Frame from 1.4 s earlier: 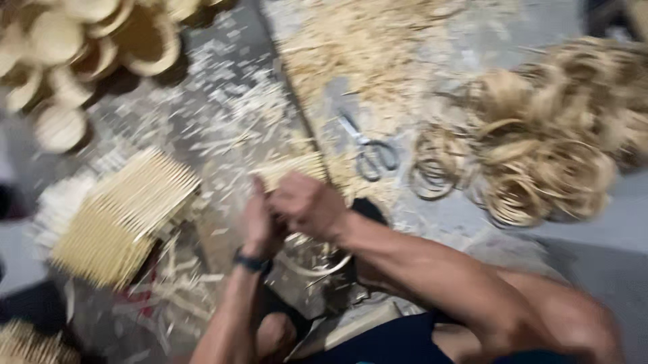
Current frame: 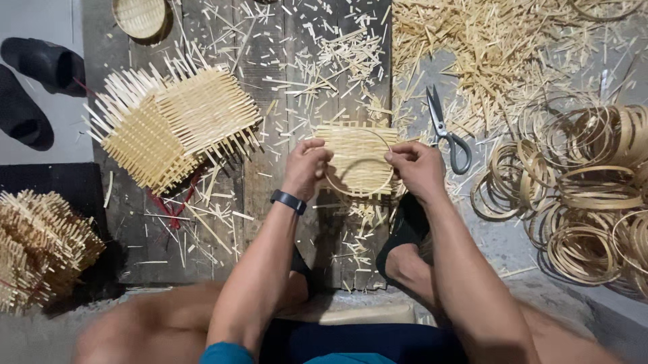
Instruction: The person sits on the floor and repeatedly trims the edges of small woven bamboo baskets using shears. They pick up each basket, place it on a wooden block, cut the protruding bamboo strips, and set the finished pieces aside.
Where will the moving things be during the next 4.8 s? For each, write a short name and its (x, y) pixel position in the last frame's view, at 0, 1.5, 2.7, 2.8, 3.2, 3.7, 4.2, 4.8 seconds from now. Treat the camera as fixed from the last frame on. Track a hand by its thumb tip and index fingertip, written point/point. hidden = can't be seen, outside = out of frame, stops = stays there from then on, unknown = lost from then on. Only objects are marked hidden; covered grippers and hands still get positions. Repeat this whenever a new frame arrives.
large metal shears: (444, 133) (444, 133) (444, 133) (444, 133) (444, 133) (444, 133) (444, 133) (435, 154)
round wooden mold block with handle: hidden hidden hidden hidden hidden hidden (367, 149) (358, 162)
woven bamboo mat (basket body): (354, 162) (354, 162) (373, 145) (372, 142) (366, 152) (354, 155) (369, 141) (364, 156)
thin bamboo hoop: (358, 162) (367, 169) (366, 156) (365, 153) (365, 160) (354, 159) (365, 145) (358, 161)
left hand: (327, 150)/(326, 145) (369, 145)/(368, 139) (359, 122)/(362, 122) (360, 120)/(359, 122) (359, 126)/(351, 137) (331, 145)/(331, 152) (358, 148)/(362, 128) (361, 178)/(365, 147)
right hand: (387, 155)/(389, 154) (388, 165)/(392, 161) (364, 182)/(361, 190) (381, 174)/(379, 174) (382, 144)/(386, 151) (341, 128)/(352, 133) (500, 155)/(506, 155) (433, 187)/(445, 173)

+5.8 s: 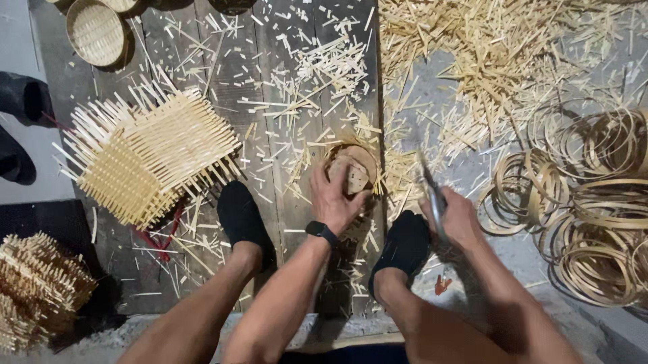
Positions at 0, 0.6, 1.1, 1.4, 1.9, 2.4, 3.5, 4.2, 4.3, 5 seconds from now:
large metal shears: (433, 195) (411, 177) (414, 178) (408, 175) (415, 170) (407, 175) (399, 172) (433, 162) (441, 154) (446, 147)
round wooden mold block with handle: (351, 171) (360, 181) (359, 177) (365, 179) (355, 176) (348, 174) (351, 178) (353, 183) (352, 186) (354, 195)
woven bamboo mat (basket body): (351, 169) (360, 178) (359, 176) (365, 178) (355, 175) (348, 173) (351, 178) (353, 181) (352, 183) (356, 194)
thin bamboo hoop: (351, 169) (360, 178) (359, 176) (365, 178) (355, 175) (348, 173) (351, 178) (353, 181) (352, 183) (356, 194)
left hand: (362, 195)/(343, 162) (367, 200)/(370, 165) (357, 194)/(359, 163) (360, 193)/(364, 164) (371, 196)/(362, 166) (371, 200)/(362, 168) (355, 200)/(358, 165) (345, 195)/(348, 161) (340, 161)/(327, 145) (334, 169)/(337, 169)
right hand: (418, 204)/(433, 206) (423, 193)/(441, 179) (429, 188)/(440, 177) (424, 187)/(438, 176) (424, 188)/(446, 171) (428, 188)/(437, 180) (414, 188)/(425, 177) (434, 182)/(453, 176) (434, 179)/(459, 165) (379, 195)/(376, 199)

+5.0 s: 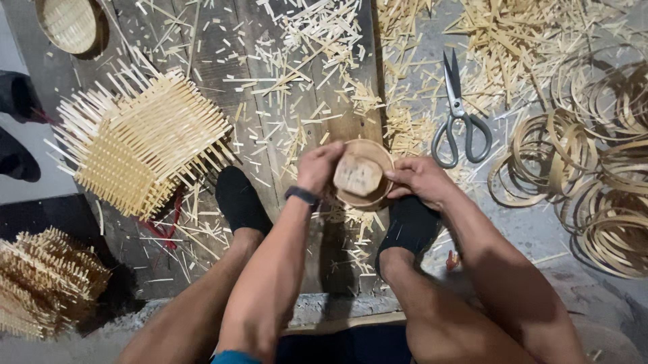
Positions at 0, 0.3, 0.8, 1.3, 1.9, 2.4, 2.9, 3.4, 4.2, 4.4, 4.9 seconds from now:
round wooden mold block with handle: (360, 174) (362, 172) (361, 160) (381, 177) (375, 172) (378, 191) (376, 179) (355, 158) stops
woven bamboo mat (basket body): (362, 173) (362, 171) (362, 157) (371, 163) (369, 161) (337, 166) (355, 139) hidden hidden hidden hidden
thin bamboo hoop: (362, 173) (362, 171) (362, 157) (373, 165) (371, 162) (337, 166) (355, 139) hidden hidden hidden hidden
square woven bamboo mat: (172, 123) (172, 123) (172, 123) (172, 123) (172, 123) (172, 123) (172, 123) (172, 123) (220, 88) (218, 78) (218, 78)
square woven bamboo mat: hidden hidden hidden hidden hidden hidden hidden hidden (150, 119) (168, 113) (214, 104)
left hand: (337, 147)/(341, 146) (344, 178)/(348, 178) (356, 180)/(356, 170) (357, 170)/(352, 161) (356, 148)/(359, 147) (323, 134)/(321, 150) (347, 154)/(351, 133) (257, 135)/(252, 124) (242, 127)/(242, 123) (243, 136)/(234, 132) (190, 129)/(185, 131)
right hand: (387, 172)/(385, 176) (389, 170)/(389, 176) (384, 180)/(385, 180) (370, 193)/(392, 173) (365, 189)/(379, 177) (396, 204)/(394, 189) (398, 194)/(392, 171) (386, 171)/(384, 170) (400, 170)/(393, 172) stops

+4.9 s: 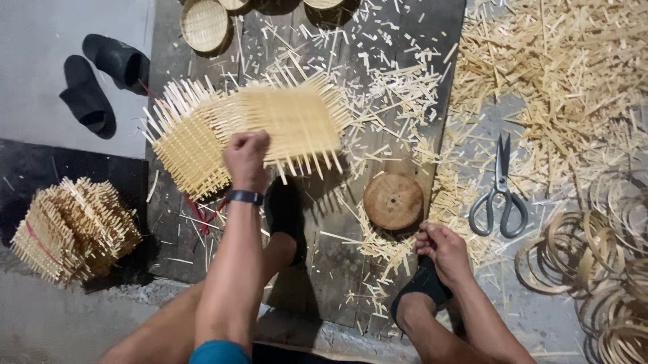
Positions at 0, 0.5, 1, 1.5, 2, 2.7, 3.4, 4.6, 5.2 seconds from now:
square woven bamboo mat: (289, 121) (330, 131) stops
woven bamboo mat (basket body): (228, 119) (252, 114) (395, 202) (389, 200) (401, 204) stops
thin bamboo hoop: hidden hidden hidden hidden (593, 254) (525, 297) (419, 192) (400, 204) (399, 200)
left hand: (264, 136)/(260, 136) (230, 136)/(224, 140) (366, 201)/(363, 194) (359, 201)/(355, 194) (344, 183)/(331, 170) (501, 250)/(506, 249) (361, 166)/(377, 178) (371, 191)/(370, 183) (372, 187)/(370, 180)
right hand: (432, 226)/(422, 226) (441, 222)/(430, 222) (421, 211)/(423, 203) (415, 208)/(425, 204) (581, 246)/(591, 240) (539, 268)/(546, 253) (480, 206)/(452, 208) (429, 206)/(435, 203) (431, 203)/(437, 201)

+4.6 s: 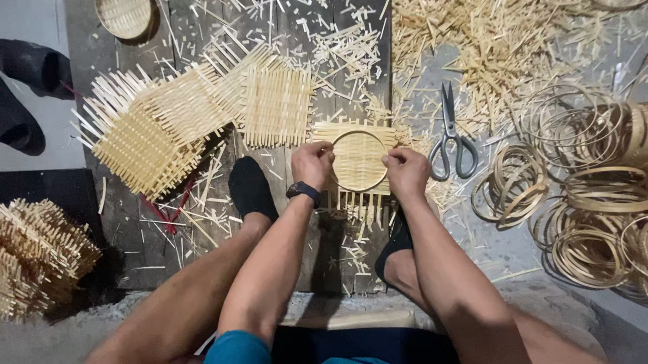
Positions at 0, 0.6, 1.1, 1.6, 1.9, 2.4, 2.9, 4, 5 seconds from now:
large metal shears: (451, 134) (451, 134) (451, 134) (451, 134) (451, 134) (451, 134) (451, 134) (449, 142) (422, 163)
woven bamboo mat (basket body): (354, 160) (354, 160) (354, 160) (377, 148) (375, 149) (367, 151) (359, 153) (382, 150) (388, 146)
thin bamboo hoop: (359, 161) (358, 159) (362, 160) (369, 157) (368, 157) (365, 158) (357, 156) (374, 154) (382, 154)
left hand: (330, 154)/(327, 147) (331, 152)/(327, 147) (335, 155)/(329, 150) (367, 128)/(366, 125) (365, 125)/(362, 126) (361, 126)/(352, 132) (336, 134)/(329, 141) (376, 179)/(373, 146) (380, 171)/(394, 144)
right hand: (385, 157)/(391, 153) (387, 155)/(392, 153) (389, 160)/(393, 158) (367, 181)/(365, 192) (359, 185)/(357, 197) (382, 137)/(386, 149) (348, 121)/(356, 128) (439, 175)/(458, 162) (431, 176)/(447, 166)

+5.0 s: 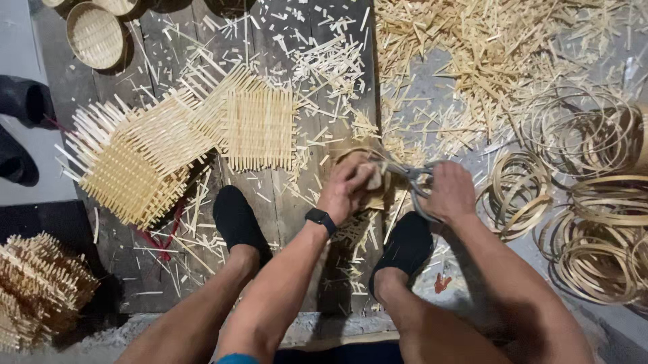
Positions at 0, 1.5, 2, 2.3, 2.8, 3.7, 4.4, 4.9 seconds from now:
large metal shears: (410, 175) (400, 170) (390, 168) (390, 167) (394, 166) (437, 143) stops
round wooden mold block with handle: (363, 174) (346, 173) (350, 174) (348, 173) (351, 171) (356, 187) (358, 185) (358, 191)
woven bamboo mat (basket body): (361, 170) (346, 171) (350, 173) (348, 172) (351, 170) (357, 182) stops
thin bamboo hoop: (361, 172) (346, 171) (350, 173) (348, 172) (351, 170) (357, 182) stops
left hand: (361, 189)/(372, 162) (359, 190)/(346, 157) (356, 198)/(361, 169) (360, 196)/(363, 176) (357, 197)/(364, 183) (346, 159)/(345, 155) (336, 191)/(343, 191) (338, 193)/(335, 187)
right hand: (422, 188)/(440, 176) (408, 184)/(426, 168) (406, 184)/(423, 175) (407, 180)/(423, 165) (407, 181)/(424, 166) (407, 180)/(418, 162) (376, 194)/(378, 200) (385, 189)/(384, 192)

